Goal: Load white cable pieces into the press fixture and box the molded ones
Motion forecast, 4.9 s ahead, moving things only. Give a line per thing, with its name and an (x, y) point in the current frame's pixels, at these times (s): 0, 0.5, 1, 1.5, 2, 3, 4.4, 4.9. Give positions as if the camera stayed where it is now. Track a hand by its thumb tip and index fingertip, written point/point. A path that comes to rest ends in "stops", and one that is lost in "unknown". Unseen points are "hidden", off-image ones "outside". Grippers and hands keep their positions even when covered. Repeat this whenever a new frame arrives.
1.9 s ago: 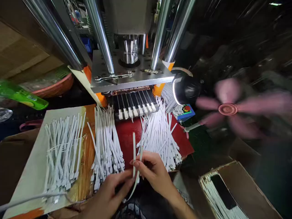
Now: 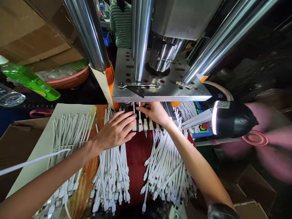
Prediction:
pair of white cables: hidden hidden hidden hidden hidden (147, 191) (137, 165) (148, 112)
left hand: (134, 131)/(139, 122) (140, 126)/(139, 111) (135, 102)/(137, 103) (104, 199)/(110, 190) outside/(119, 209) outside (137, 124)/(134, 125) (141, 123)/(147, 116)
right hand: (136, 107)/(139, 109) (147, 117)/(141, 110) (142, 94)/(139, 91) (131, 183)/(129, 190) (131, 194)/(130, 200) (150, 200)/(143, 205) (135, 198)/(142, 205) (144, 104)/(149, 110)

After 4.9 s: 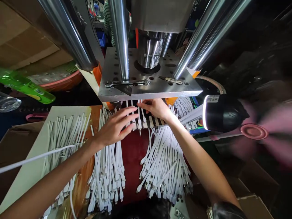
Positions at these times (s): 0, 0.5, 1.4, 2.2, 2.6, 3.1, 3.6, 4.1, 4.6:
pair of white cables: hidden hidden hidden hidden (136, 166) (152, 205) (152, 179) (145, 189) (145, 184)
left hand: (133, 122)/(140, 114) (142, 131)/(145, 119) (139, 100)/(139, 102) (96, 163)/(96, 166) (138, 188)/(138, 194) outside (140, 193)/(140, 170) (146, 187)/(149, 193) (146, 187)/(149, 187)
right hand: (135, 103)/(142, 108) (138, 101)/(143, 105) (145, 95)/(142, 93) (171, 163)/(173, 171) (169, 178)/(168, 186) outside (144, 197)/(148, 204) (138, 201)/(140, 204) (142, 196)/(138, 204)

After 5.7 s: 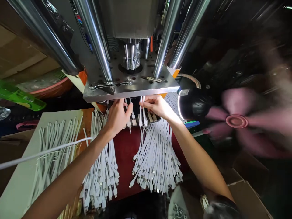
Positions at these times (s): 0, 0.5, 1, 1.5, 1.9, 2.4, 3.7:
pair of white cables: (143, 111) (141, 106) (141, 106) (141, 108) (140, 109) (139, 105) (139, 105)
left hand: (131, 104)/(130, 97) (141, 125)/(142, 115) (144, 125)/(145, 115) (141, 108)/(140, 101) (137, 98)/(136, 101) (101, 154)/(97, 166) (139, 177)/(143, 168)
right hand: (138, 102)/(142, 106) (136, 98)/(144, 102) (139, 97)/(142, 100) (144, 99)/(140, 98) (143, 93)/(140, 92) (168, 153)/(169, 162) (139, 180)/(138, 189)

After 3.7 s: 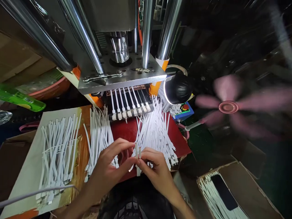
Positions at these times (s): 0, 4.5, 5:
pair of white cables: (138, 155) (144, 101) (144, 101)

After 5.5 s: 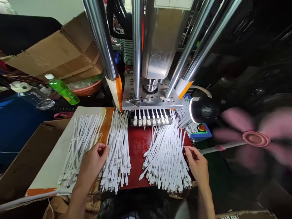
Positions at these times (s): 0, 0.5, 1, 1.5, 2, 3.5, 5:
left hand: (109, 146)/(107, 149) (120, 137)/(118, 133) (131, 175)/(130, 170) (143, 197)/(144, 191) (135, 200)/(136, 192) (151, 174)/(153, 168) (150, 172)/(154, 167)
right hand: (186, 149)/(183, 148) (187, 149)/(183, 149) (184, 145)/(185, 153) (194, 158)/(192, 161) (175, 136)/(178, 142) (185, 141)/(185, 140) (191, 140)/(187, 143)

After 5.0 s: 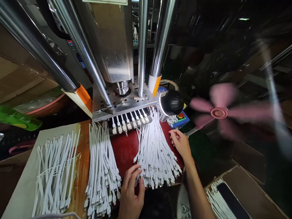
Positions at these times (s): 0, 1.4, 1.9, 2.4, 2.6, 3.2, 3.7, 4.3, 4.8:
bunch of molded white cables: hidden (128, 111) (126, 114) (142, 209) (146, 200) (148, 207) outside hidden hidden
white plastic molding runner: hidden hidden (136, 119) (136, 181) (138, 183) (238, 149) hidden hidden hidden
left hand: (140, 177)/(142, 170) (140, 190)/(146, 181) unknown
right hand: (171, 131)/(169, 134) (132, 104)/(131, 102) (137, 121)/(136, 119) (145, 178)/(143, 180) (150, 177)/(146, 178) (240, 153)/(232, 149) outside/(122, 210) (78, 171)/(87, 161) (117, 180)/(117, 183)

